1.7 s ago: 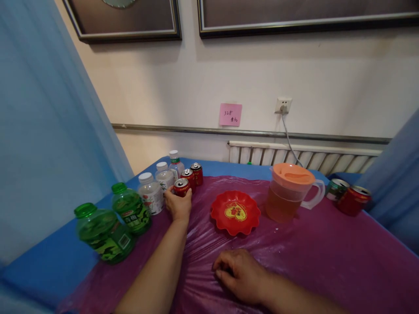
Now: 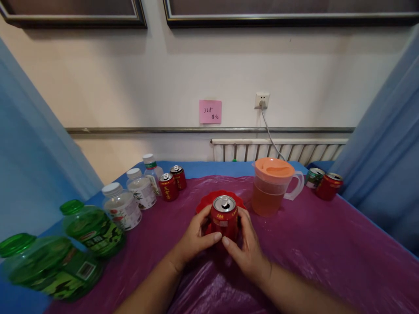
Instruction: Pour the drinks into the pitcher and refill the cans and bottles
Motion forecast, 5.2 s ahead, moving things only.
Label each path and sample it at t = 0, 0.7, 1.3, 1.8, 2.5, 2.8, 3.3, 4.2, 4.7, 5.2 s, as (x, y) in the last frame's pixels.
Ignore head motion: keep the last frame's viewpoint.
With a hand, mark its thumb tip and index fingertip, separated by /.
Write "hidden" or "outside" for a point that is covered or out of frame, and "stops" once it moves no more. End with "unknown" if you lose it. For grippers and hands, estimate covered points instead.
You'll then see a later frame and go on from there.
red drink can: (224, 219) (206, 201) (208, 203) (210, 203) (214, 205) (214, 206) (216, 207) stops
clear pitcher with orange lid: (270, 187) (270, 187) (269, 187) (266, 187) (252, 209) (248, 209) (247, 213) stops
left hand: (221, 235)/(222, 205) (214, 209)/(205, 193) (215, 210)/(204, 193) (215, 211)/(204, 194) (218, 217)/(210, 197) (217, 218)/(210, 198) (219, 220)/(213, 198) (221, 222)/(214, 199) stops
right hand: (224, 239)/(231, 209) (263, 201)/(263, 192) (299, 174)/(293, 179) (291, 168)/(297, 183) (268, 177)/(285, 190) (260, 179)/(280, 191) (255, 181)/(277, 192) (255, 181)/(276, 191) (256, 181)/(277, 190) (255, 179)/(277, 188)

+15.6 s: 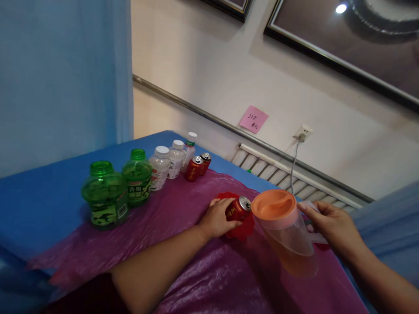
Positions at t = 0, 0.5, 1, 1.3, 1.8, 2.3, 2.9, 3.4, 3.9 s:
red drink can: (238, 210) (238, 210) (238, 211) (238, 209) (239, 206) (241, 206) (246, 207) (262, 224) (346, 265)
clear pitcher with orange lid: (284, 231) (284, 231) (283, 231) (280, 226) (280, 212) (287, 215) stops
left hand: (240, 227)/(238, 202) (240, 226)/(238, 202) (240, 226)/(238, 203) (240, 224)/(239, 202) (238, 219)/(236, 196) (239, 217)/(236, 193) (240, 218)/(238, 194) (244, 234)/(249, 206) (242, 218)/(243, 199)
right hand: (298, 204)/(310, 219) (298, 203)/(310, 219) (298, 203)/(310, 220) (302, 204)/(312, 221) (309, 203)/(311, 218) (319, 215)/(315, 228) (318, 236)/(324, 228) (248, 232)/(260, 213) (334, 258)/(344, 259)

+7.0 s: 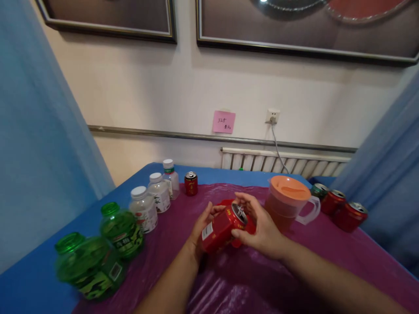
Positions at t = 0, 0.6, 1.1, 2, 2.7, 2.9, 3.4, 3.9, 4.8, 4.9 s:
red drink can: (223, 227) (247, 226) (233, 210) (234, 211) (235, 215) stops
clear pitcher with orange lid: (285, 203) (285, 203) (285, 203) (292, 205) (290, 223) (285, 219) (280, 218) stops
left hand: (214, 206)/(225, 212) (244, 239)/(243, 214) (237, 220)/(226, 202) (236, 223)/(226, 202) (239, 226)/(232, 205) (240, 228)/(233, 206) (241, 231)/(235, 207) stops
right hand: (233, 232)/(236, 196) (270, 242)/(270, 223) unknown

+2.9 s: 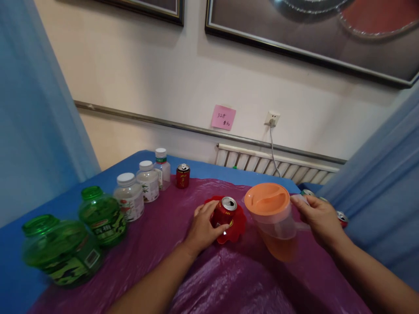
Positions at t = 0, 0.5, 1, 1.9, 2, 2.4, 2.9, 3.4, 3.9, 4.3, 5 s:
right hand: (290, 197)/(302, 212) (279, 193)/(292, 207) (277, 193)/(294, 206) (275, 192)/(293, 204) (275, 192)/(293, 204) (274, 192)/(291, 205) (274, 188)/(289, 201) stops

